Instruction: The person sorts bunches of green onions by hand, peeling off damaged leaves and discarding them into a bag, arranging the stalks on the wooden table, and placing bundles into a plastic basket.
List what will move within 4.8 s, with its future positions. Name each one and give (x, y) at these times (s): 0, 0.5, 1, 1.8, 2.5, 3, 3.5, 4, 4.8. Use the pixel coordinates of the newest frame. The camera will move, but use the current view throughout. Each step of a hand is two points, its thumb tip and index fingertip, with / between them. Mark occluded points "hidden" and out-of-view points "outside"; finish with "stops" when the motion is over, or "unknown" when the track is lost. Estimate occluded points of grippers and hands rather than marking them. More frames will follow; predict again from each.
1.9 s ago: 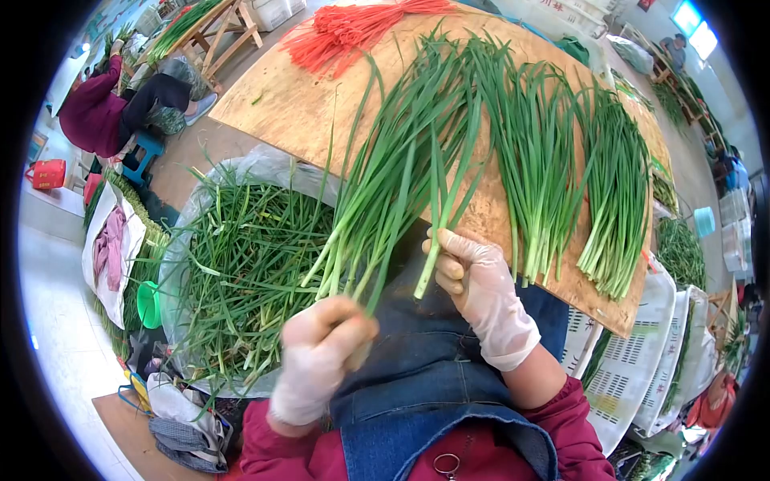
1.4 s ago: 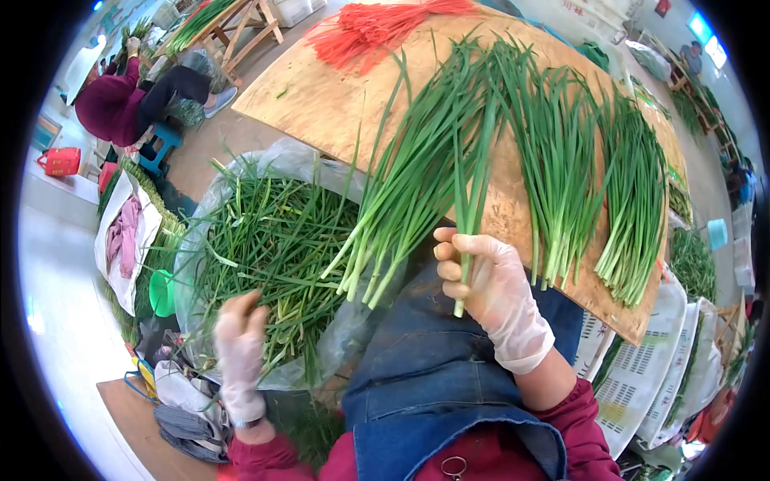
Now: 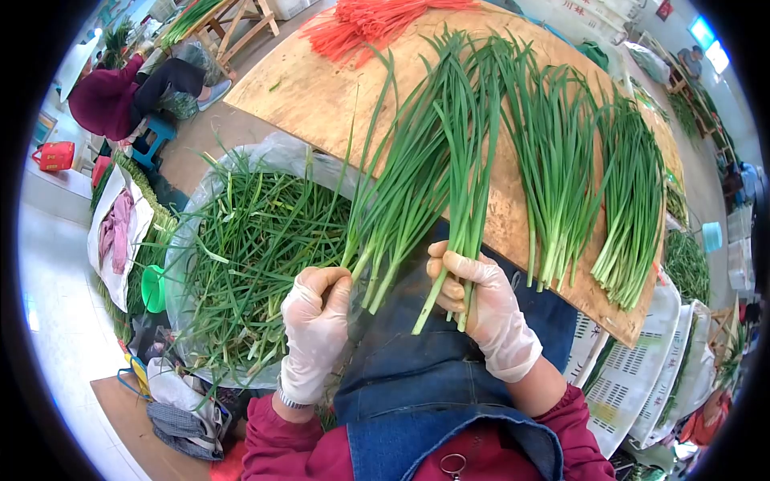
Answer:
bunch of green onions: (469, 186) (458, 190) (462, 190) (460, 195) (460, 192) (468, 192) (480, 189) (623, 103) (480, 193)
loose pile of green onions: (403, 186) (396, 195) (398, 197) (398, 197) (398, 197) (398, 197) (398, 197) (374, 155) (362, 171)
left hand: (346, 282)/(343, 278) (385, 262)/(381, 257) (411, 281)/(407, 288) (419, 292)/(425, 297) (415, 283)/(412, 291) (406, 305)/(406, 310) (360, 312)/(356, 310) (327, 249)/(316, 232) (429, 309)/(431, 308)
right hand: (455, 254)/(435, 250) (427, 262)/(423, 261) (425, 260)/(423, 254) (439, 259)/(425, 260) (422, 264)/(429, 256) (429, 263)/(441, 254) (466, 249)/(451, 253) (673, 162)/(606, 137) (430, 287)/(431, 287)

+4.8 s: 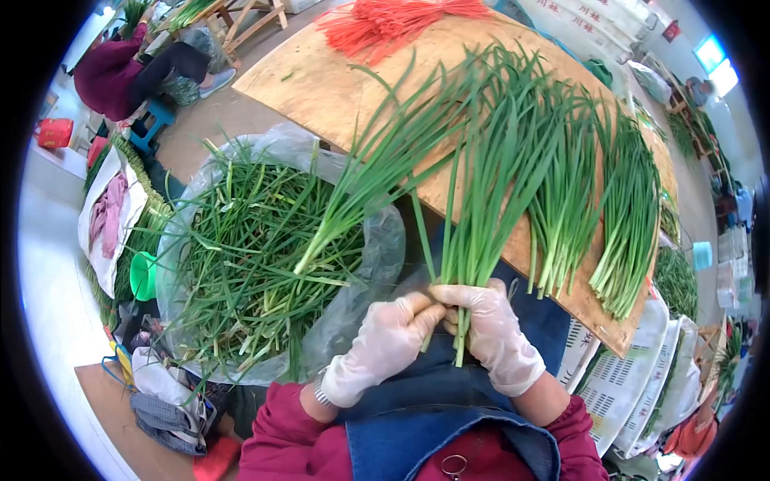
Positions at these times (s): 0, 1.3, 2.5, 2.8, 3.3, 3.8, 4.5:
bunch of green onions: (493, 198) (477, 207) (537, 188) (595, 162) (586, 185) (530, 200) (485, 206)
left hand: (437, 310)/(438, 309) (411, 294)/(421, 300) (458, 288)/(463, 291) (522, 244)/(512, 233) (545, 210)/(522, 206) (504, 256)/(497, 227) (470, 242)/(477, 237)
right hand: (441, 288)/(440, 288) (468, 267)/(444, 267) (531, 258)/(519, 253) (611, 230)/(608, 230) (593, 249)/(599, 249) (503, 292)/(502, 272) (518, 251)/(499, 246)

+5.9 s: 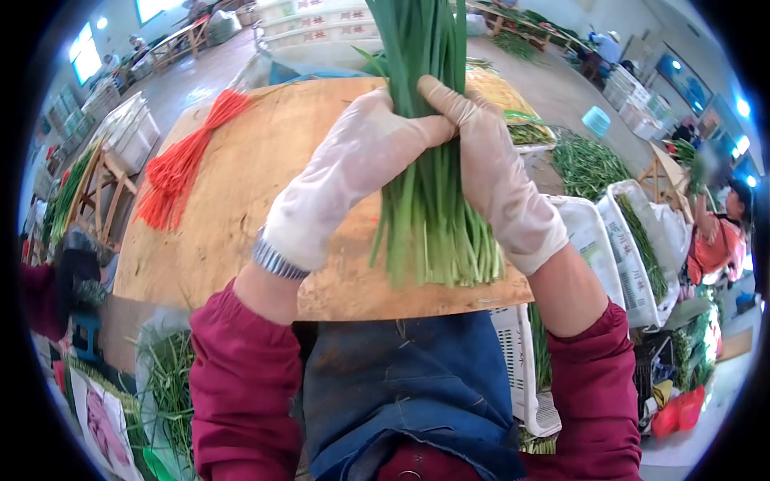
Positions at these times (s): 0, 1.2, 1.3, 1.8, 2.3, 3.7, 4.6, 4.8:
bunch of green onions: (431, 132) (439, 181) (437, 177) (445, 174) stops
left hand: (450, 122)/(436, 122) (400, 190)/(389, 192) (406, 213)/(399, 205) (417, 218)/(422, 213) (388, 214)/(394, 206) (545, 332)/(546, 324) stops
right hand: (431, 83)/(415, 85) (427, 186)/(464, 155) (422, 189)/(462, 159) (430, 180)/(464, 157) (451, 163)/(478, 149) (527, 378)/(547, 374) (532, 375)/(537, 374) (530, 377)/(537, 373)

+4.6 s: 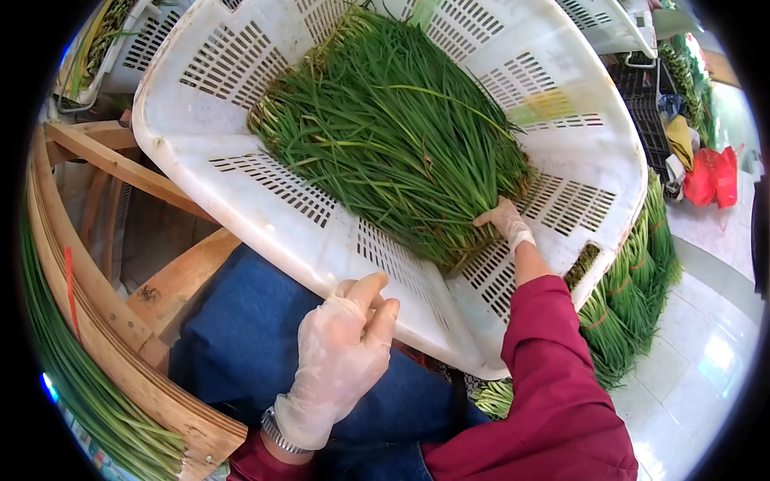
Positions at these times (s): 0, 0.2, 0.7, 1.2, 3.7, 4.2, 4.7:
bunch of untrimmed green onions: (451, 156) (449, 155) (447, 156) (435, 163) hidden hidden outside
left hand: (384, 307)/(381, 279) (384, 311)/(378, 283) (384, 313)/(377, 288) (372, 322)/(367, 298) outside unknown
right hand: (476, 222)/(488, 203) (477, 223)/(487, 200) (476, 224)/(488, 207) (505, 260)/(503, 254) outside unknown

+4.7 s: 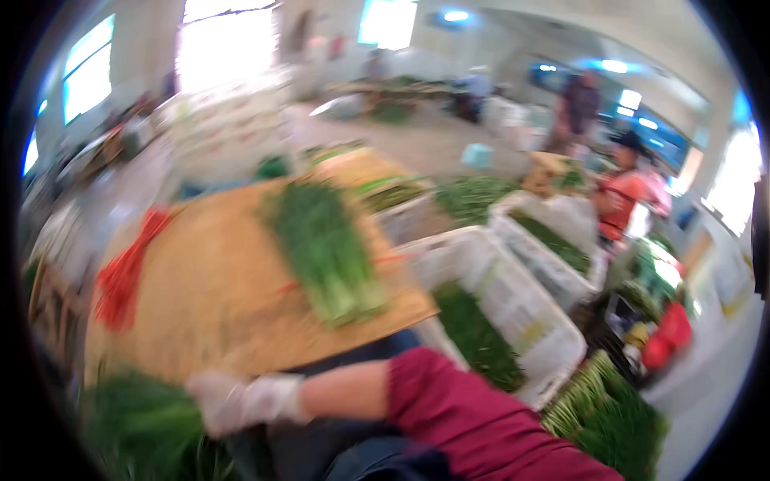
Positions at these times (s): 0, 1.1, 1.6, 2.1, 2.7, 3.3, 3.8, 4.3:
bunch of untrimmed green onions: (144, 421) (201, 329) (211, 340) (211, 354) (213, 379) (106, 286) (127, 184) (125, 168)
left hand: outside (228, 395)/(218, 392) (204, 475)/(201, 470) (193, 397)/(209, 401) (222, 410)/(220, 396) (111, 297)/(108, 268) (140, 210)/(128, 180) (143, 179)/(139, 155)
right hand: (201, 433)/(189, 421) (225, 384)/(222, 387) (233, 391)/(226, 400) (232, 428)/(226, 432) (230, 401)/(224, 401) (92, 255)/(93, 243) (120, 187)/(124, 173) (91, 155)/(100, 146)

